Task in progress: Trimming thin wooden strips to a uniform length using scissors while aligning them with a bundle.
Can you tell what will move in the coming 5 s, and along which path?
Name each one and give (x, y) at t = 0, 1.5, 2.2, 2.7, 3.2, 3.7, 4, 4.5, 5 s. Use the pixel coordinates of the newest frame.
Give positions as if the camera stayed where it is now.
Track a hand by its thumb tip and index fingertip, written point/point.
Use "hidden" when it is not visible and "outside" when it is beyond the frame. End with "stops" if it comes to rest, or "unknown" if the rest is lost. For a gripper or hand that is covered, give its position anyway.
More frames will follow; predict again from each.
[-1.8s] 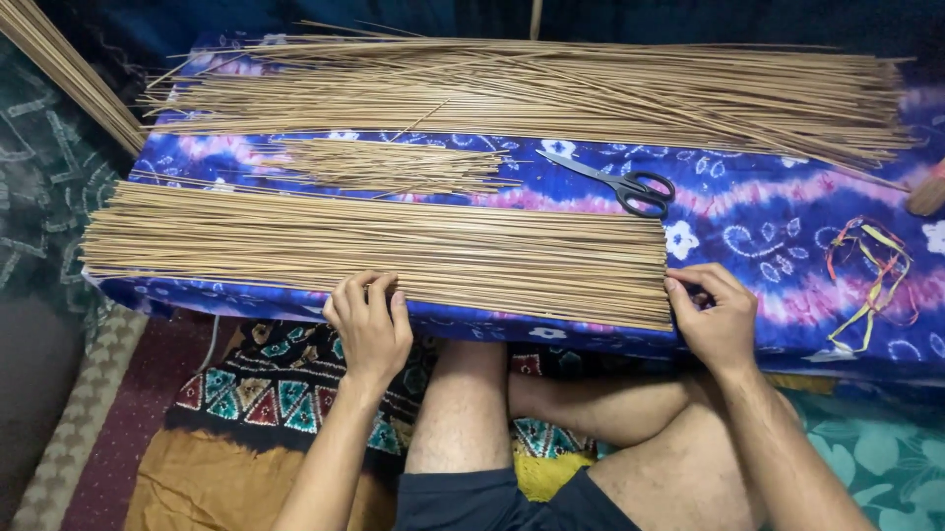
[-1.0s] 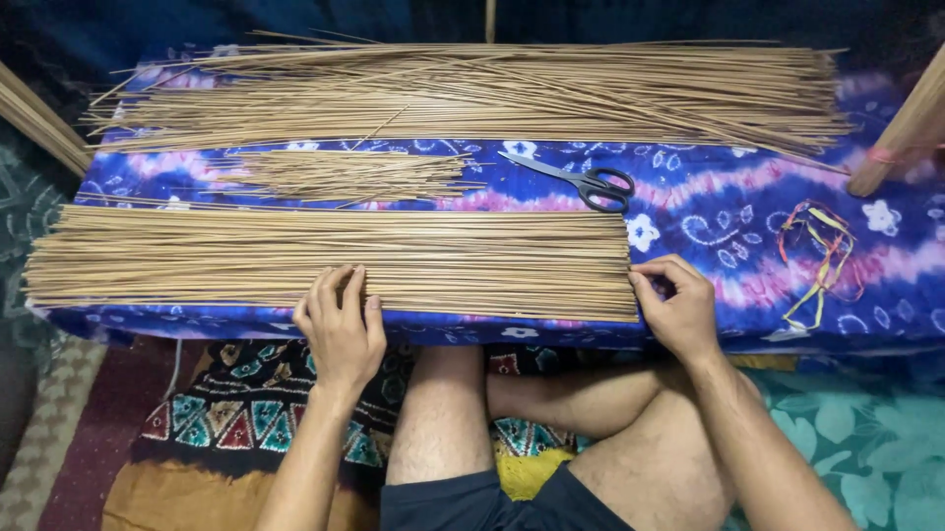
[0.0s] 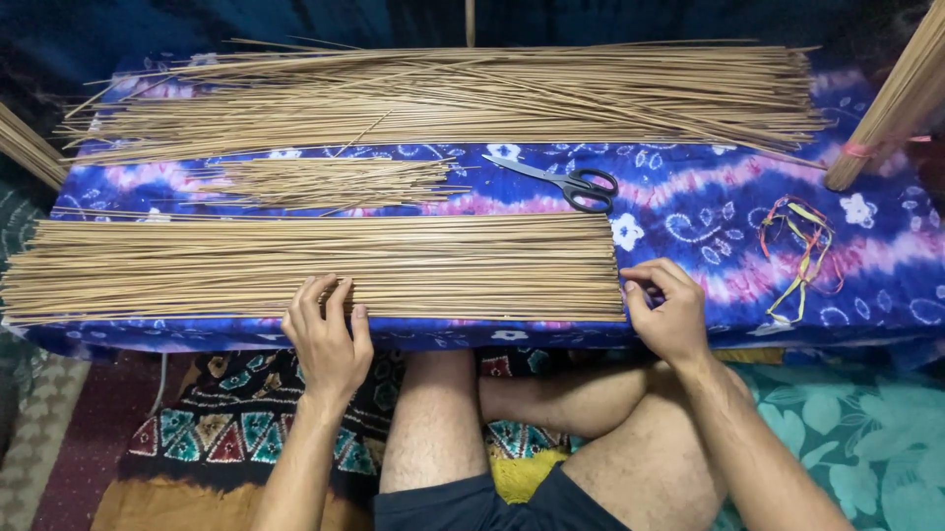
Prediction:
thin wooden strip: hidden hidden hidden hidden hidden (437, 74) (458, 147) (463, 240) (442, 272)
left hand: (361, 304)/(351, 282) (353, 184)/(350, 174) (349, 143)/(352, 131) (407, 126)/(408, 117) (436, 92)/(436, 89) (433, 91)/(436, 86) (445, 165)/(452, 162) (386, 265)/(400, 264) (479, 273)/(486, 279)
right hand: (630, 286)/(621, 277) (588, 225)/(577, 205) (537, 181)/(525, 166) (541, 162)/(533, 149) (544, 159)/(535, 145) (545, 167)/(534, 150) (520, 184)/(509, 152) (575, 237)/(575, 235) (528, 273)/(532, 271)

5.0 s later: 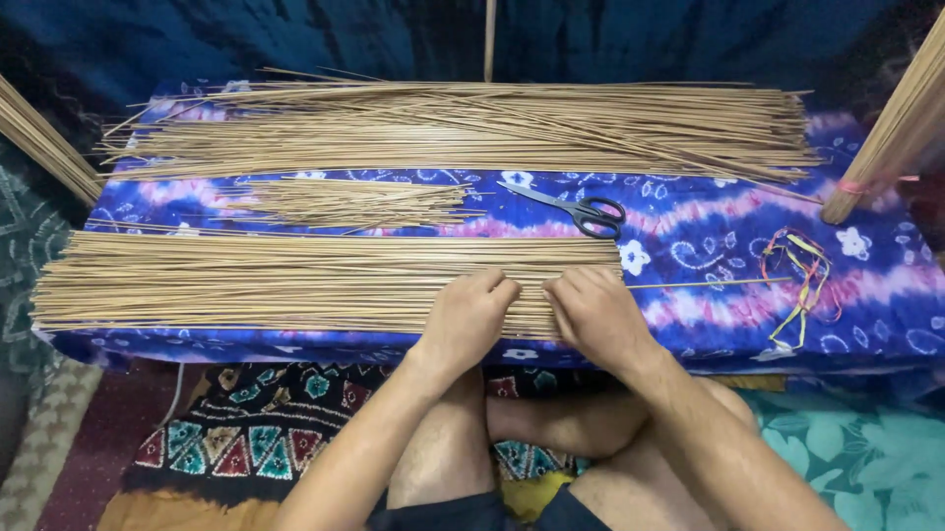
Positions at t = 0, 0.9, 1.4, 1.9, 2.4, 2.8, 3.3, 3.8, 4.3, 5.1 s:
thin wooden strip: (465, 291) (317, 259) (323, 231) (322, 252) (317, 251) (318, 253) (315, 257) (325, 315) (332, 325) (328, 331)
left hand: (501, 293)/(508, 299) (514, 271)/(514, 280) (507, 246)/(504, 244) (487, 274)/(488, 267) (489, 273)/(489, 264) (486, 273)/(490, 263) (477, 273)/(482, 269) (490, 292)/(500, 289) (499, 297)/(506, 298) (503, 299)/(512, 300)
right hand: (547, 295)/(551, 293) (607, 283)/(601, 280) (633, 254)/(630, 247) (624, 272)/(623, 267) (622, 272)/(621, 266) (617, 272)/(613, 269) (620, 290)/(609, 280) (637, 275)/(641, 257) (634, 279)/(648, 255) (636, 283)/(649, 260)

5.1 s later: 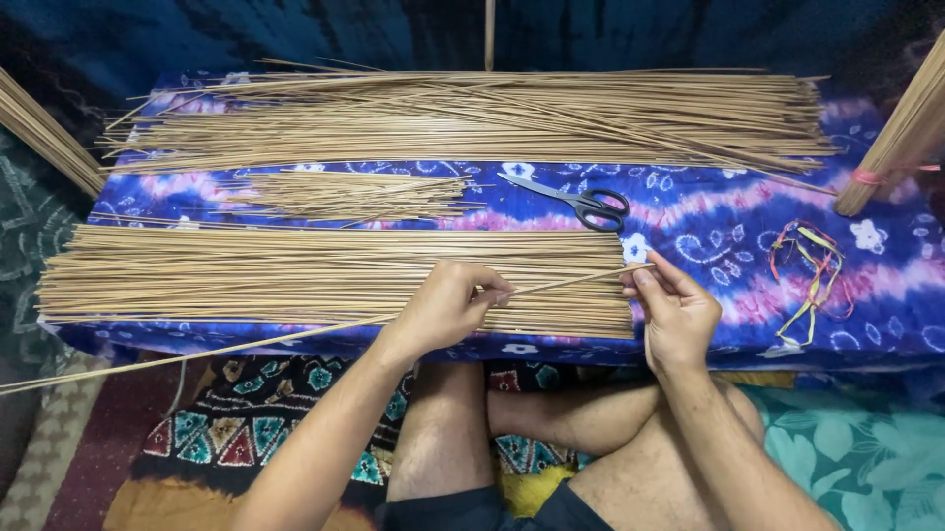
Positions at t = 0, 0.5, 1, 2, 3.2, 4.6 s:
thin wooden strip: (325, 329) (306, 332) (372, 299) (510, 302) (651, 357) (506, 323)
left hand: (502, 295)/(510, 296) (518, 304)/(525, 309) (513, 302)/(510, 299) (489, 292)/(484, 298) (509, 296)/(506, 277) (458, 252)/(446, 230)
right hand: (638, 278)/(653, 255) (591, 289)/(589, 255) (590, 306)/(590, 311) (567, 312)/(569, 310) (568, 318)/(561, 320) (540, 366)/(524, 364)

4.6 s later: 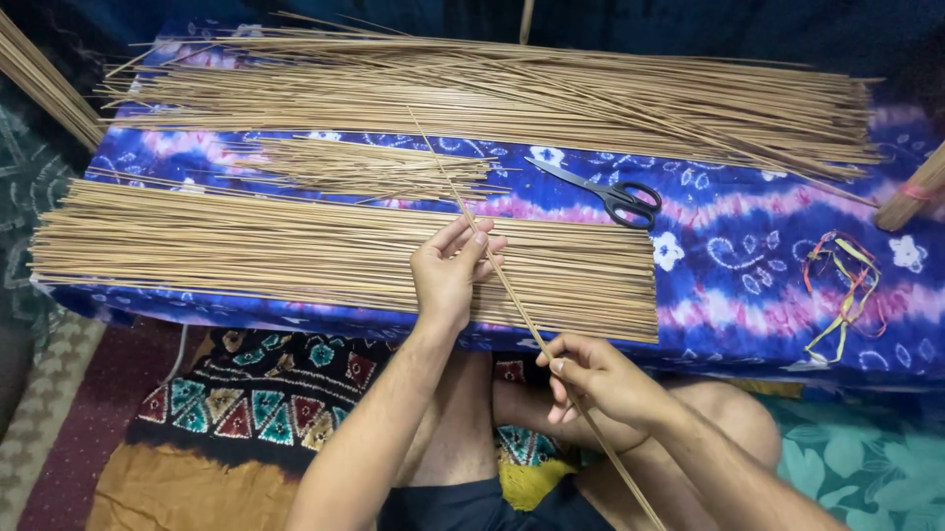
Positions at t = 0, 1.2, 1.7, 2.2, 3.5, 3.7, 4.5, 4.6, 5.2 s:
black-handled scissors: (605, 193) (618, 192) (569, 226) (547, 224) (547, 227) (551, 227) (604, 191) stops
thin wooden strip: (524, 317) (521, 324) (526, 331) (524, 330) (523, 332) (524, 332) (548, 362) (551, 361) (576, 358)
left hand: (479, 239)/(467, 215) (489, 254)/(483, 233) (497, 255)/(492, 234) (499, 258)/(497, 236) (502, 260)/(502, 242) (507, 264)/(506, 247) (505, 263)/(502, 240) (510, 263)/(505, 239) (471, 225)/(460, 206)
right hand: (557, 364)/(540, 360) (641, 219)/(651, 198) (569, 264)/(612, 250) (547, 263)/(597, 239) (546, 264)/(600, 243) (558, 261)/(609, 239) (624, 212)/(642, 204) (632, 214)/(641, 202) (535, 296)/(525, 318)

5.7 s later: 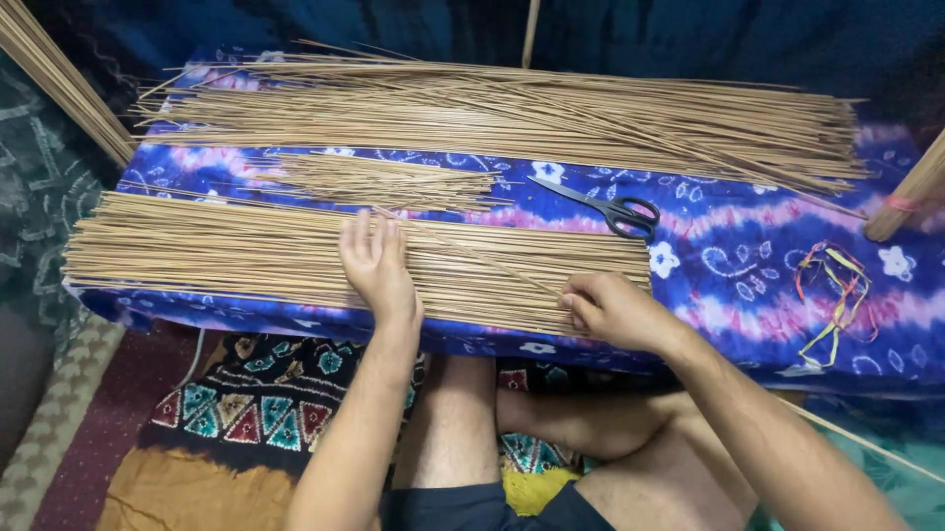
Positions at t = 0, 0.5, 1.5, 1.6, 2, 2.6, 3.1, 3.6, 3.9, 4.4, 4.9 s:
thin wooden strip: (660, 336) (735, 345) (539, 284) (518, 280) (459, 287) (376, 260) (367, 235) (362, 232) (364, 235) hidden hidden
left hand: (394, 227)/(345, 224) (535, 304)/(532, 309) (486, 282)/(489, 291) (468, 277)/(471, 287) (539, 306)/(537, 301) (484, 267)/(491, 274) (490, 247)/(492, 253) (480, 249)/(481, 240) (485, 254)/(486, 245) (499, 268)/(510, 238) (491, 228)/(494, 205)
right hand: (570, 303)/(569, 319) (563, 310)/(558, 315) (610, 299)/(610, 296) (626, 297)/(628, 299) (572, 302)/(573, 307) (666, 285)/(652, 280) (670, 268)/(666, 257) (654, 267)/(655, 256) (657, 269)/(656, 256) (628, 298)/(663, 244) (620, 230)/(627, 212)

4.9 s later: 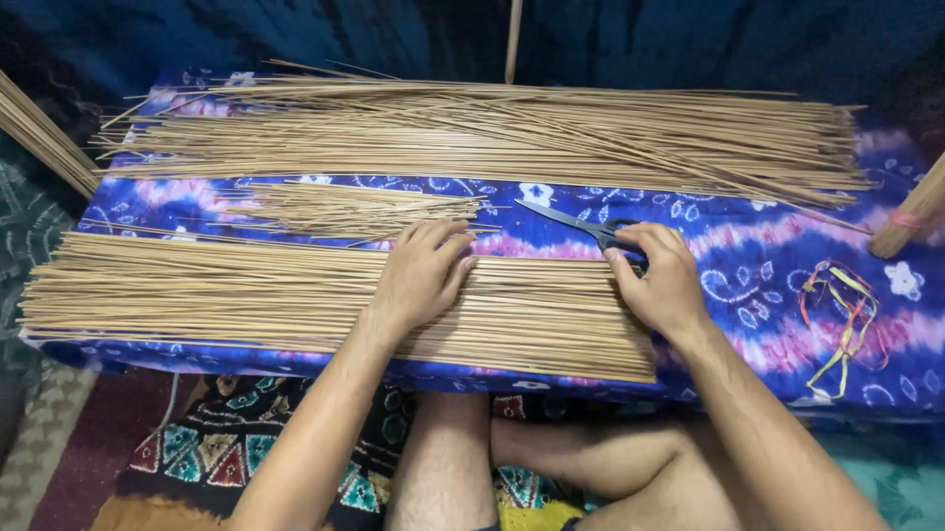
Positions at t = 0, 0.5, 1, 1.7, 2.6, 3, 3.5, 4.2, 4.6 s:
thin wooden strip: hidden hidden (447, 82) (531, 261) (476, 307) (319, 292) (309, 298) (321, 269) (334, 268)
left hand: (472, 261)/(474, 237) (452, 133)/(455, 124) (442, 97)/(444, 92) (500, 281)/(502, 283) (525, 312)/(531, 323) (419, 295)/(427, 302) (559, 325)/(557, 337) (544, 277)/(540, 283) (537, 284)/(535, 277)
right hand: (608, 257)/(614, 238) (569, 174)/(572, 163) (564, 179)/(568, 170) (549, 275)/(535, 256) (567, 323)/(569, 322) (667, 316)/(666, 308) (583, 339)/(580, 330) (654, 292)/(647, 281) (654, 290)/(648, 279)

